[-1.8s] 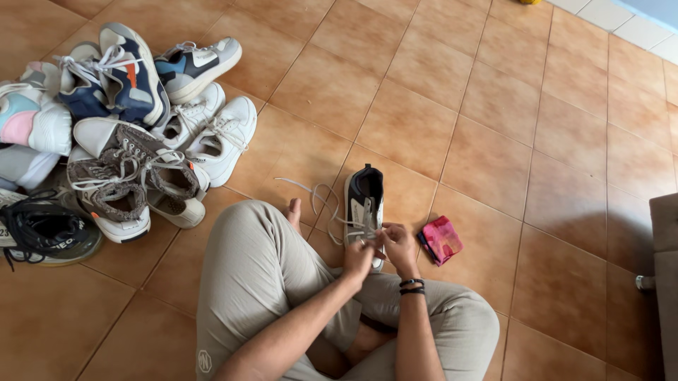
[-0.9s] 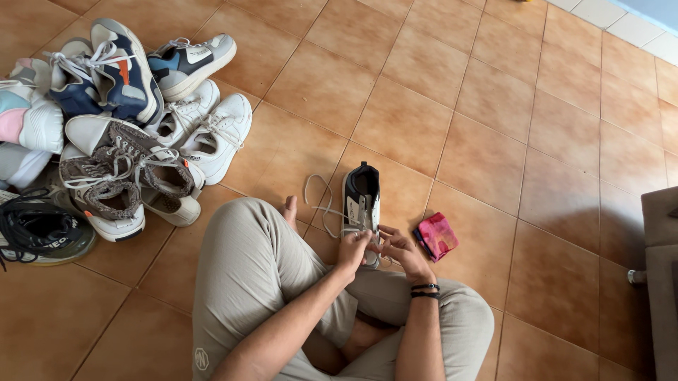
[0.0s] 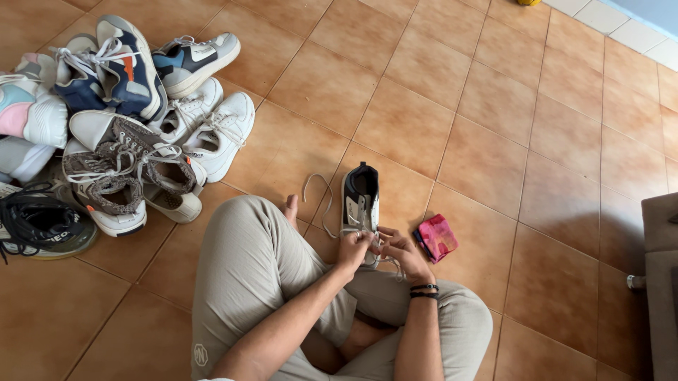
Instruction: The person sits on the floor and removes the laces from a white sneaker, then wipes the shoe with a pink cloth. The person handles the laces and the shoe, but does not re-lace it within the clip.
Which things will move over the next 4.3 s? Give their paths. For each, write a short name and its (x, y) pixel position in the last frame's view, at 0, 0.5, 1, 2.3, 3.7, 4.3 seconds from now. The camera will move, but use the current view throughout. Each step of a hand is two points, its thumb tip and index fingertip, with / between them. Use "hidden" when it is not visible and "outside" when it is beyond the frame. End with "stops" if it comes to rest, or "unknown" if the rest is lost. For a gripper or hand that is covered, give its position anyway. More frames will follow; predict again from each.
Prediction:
left hand: (370, 233)/(376, 240) (376, 251)/(380, 255) (376, 254)/(377, 260) (357, 231)/(359, 228) (366, 235)/(364, 235) (369, 231)/(365, 235)
right hand: (384, 250)/(383, 256) (376, 253)/(376, 260) (377, 252)/(377, 260) (362, 230)/(374, 216) (374, 247)/(362, 244) (367, 239)/(362, 242)

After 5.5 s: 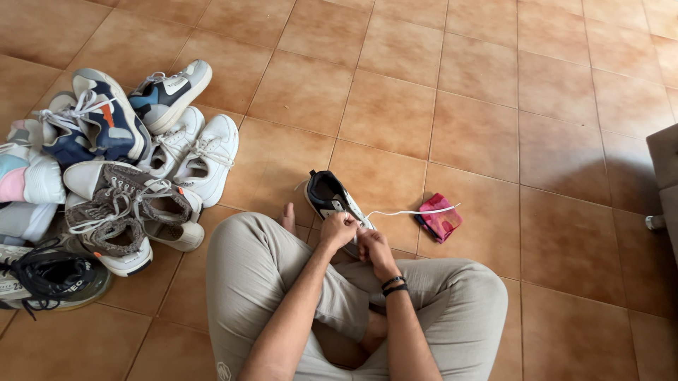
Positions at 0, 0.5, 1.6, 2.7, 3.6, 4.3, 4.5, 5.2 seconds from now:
white sneaker with black collar: (337, 207) (331, 214) (332, 222) (334, 227) (332, 233) stops
white shoelace: (361, 221) (359, 225) (357, 235) (353, 246) (367, 245) (354, 252) (351, 256) (351, 265)
left hand: (361, 220)/(357, 222) (361, 222)/(357, 228) (360, 232)/(354, 234) (357, 239)/(351, 240) (339, 243)/(333, 244) (352, 276)/(344, 274) (351, 284)/(345, 284) (353, 287)/(346, 289)
right hand: (362, 228)/(355, 236) (366, 226)/(363, 233) (356, 252)/(353, 252) (350, 261)/(348, 263) (424, 212)/(419, 214) (353, 263)/(353, 264) (349, 261)/(351, 270) (354, 269)/(360, 273)

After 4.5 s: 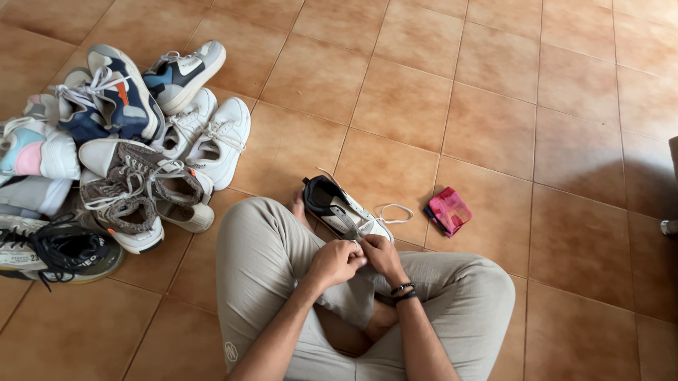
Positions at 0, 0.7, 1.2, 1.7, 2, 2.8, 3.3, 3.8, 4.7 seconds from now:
white sneaker with black collar: (345, 214) (348, 213) (347, 212) (348, 212) (348, 212) (338, 215) (383, 197) (394, 199) (394, 199)
white shoelace: (362, 233) (362, 240) (359, 236) (359, 263) (356, 254) (353, 315) (318, 282) (328, 253) outside
left hand: (362, 259)/(356, 258) (363, 261)/(357, 264) (361, 232)/(350, 233) (358, 251)/(352, 252) (354, 265)/(348, 266) (367, 343)/(363, 338) (324, 292)/(323, 295) (331, 268)/(334, 264) outside
right hand: (359, 239)/(361, 249) (365, 244)/(371, 250) (358, 274)/(363, 273) (358, 275)/(358, 278) (362, 254)/(361, 257) (337, 245)/(356, 204) (364, 215)/(396, 201) (370, 249)/(357, 253) outside

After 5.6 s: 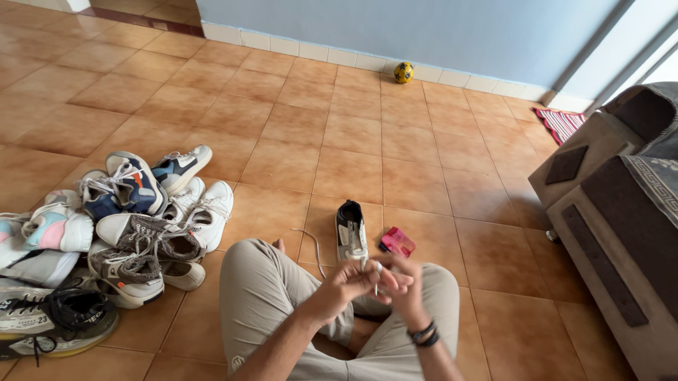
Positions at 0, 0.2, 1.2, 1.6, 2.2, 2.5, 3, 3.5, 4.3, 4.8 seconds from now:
white shoelace: (374, 269) (359, 262) (381, 287) (367, 278) (386, 299) (379, 298) (386, 296) (376, 288) (360, 285) (404, 265)
left hand: (375, 271)/(387, 286) (362, 250)/(377, 251) (385, 293)/(395, 306) (377, 282)/(393, 278) (385, 290)/(404, 302) (376, 288)/(396, 301) (387, 290)/(395, 305) (379, 288)/(396, 299) (352, 267)/(370, 289) (347, 262)/(364, 275)
right hand: (378, 273)/(379, 268) (354, 305)/(351, 306) (377, 268)/(377, 269) (364, 318)/(365, 318) (405, 270)/(406, 268) (383, 292)/(385, 294) (415, 315)/(410, 315) (371, 304)/(374, 307) (406, 329)/(404, 330) (524, 297)/(527, 301)

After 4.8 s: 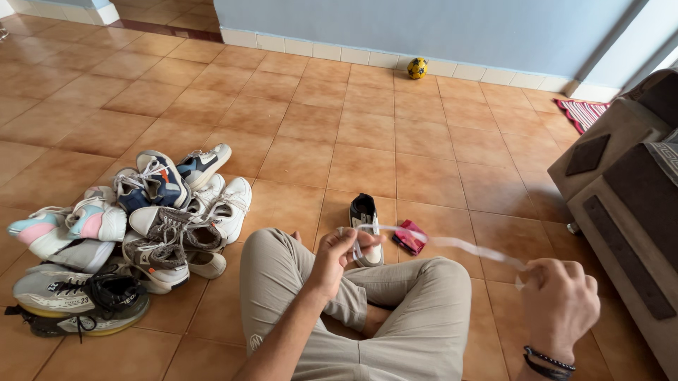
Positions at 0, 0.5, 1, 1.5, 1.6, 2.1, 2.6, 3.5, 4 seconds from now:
white shoelace: (408, 233) (388, 257) (376, 261) (370, 237) (399, 234) (392, 252) (378, 245) (408, 187) (396, 118)
left hand: (351, 229)/(368, 241) (383, 251)/(391, 274) (374, 240)/(391, 248) (371, 238)/(381, 243) (371, 232)/(387, 244) (390, 254)/(407, 266) (378, 234)/(391, 248) (406, 182)/(425, 201) (397, 88)/(417, 100)
right hand: (533, 263)/(535, 267) (408, 269)/(403, 261) (394, 310)/(396, 302) (444, 271)/(455, 274) (439, 272)/(447, 258) (390, 251)/(384, 229) (394, 250)/(391, 244) (442, 151)/(431, 148) (396, 145)/(391, 146)

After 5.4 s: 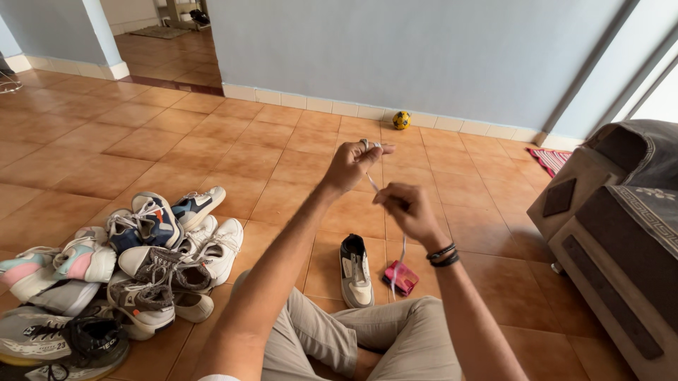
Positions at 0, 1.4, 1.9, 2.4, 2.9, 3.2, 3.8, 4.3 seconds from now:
white shoelace: (373, 182) (376, 185) (378, 161) (364, 164) (390, 198) (387, 224) (384, 220) (379, 223)
left hand: (381, 150)/(391, 154) (382, 182)/(384, 197) (374, 141)/(391, 160) (366, 148)/(368, 165) (389, 180)/(391, 211) (380, 210)/(378, 235) (386, 208)/(385, 230) (387, 209)/(385, 231)
right hand: (387, 199)/(380, 202) (394, 188)/(389, 189) (386, 172)/(380, 172) (379, 177)/(374, 177) (401, 182)/(395, 185) (400, 227)/(398, 226) (398, 233)/(392, 212) (385, 228)/(385, 223)

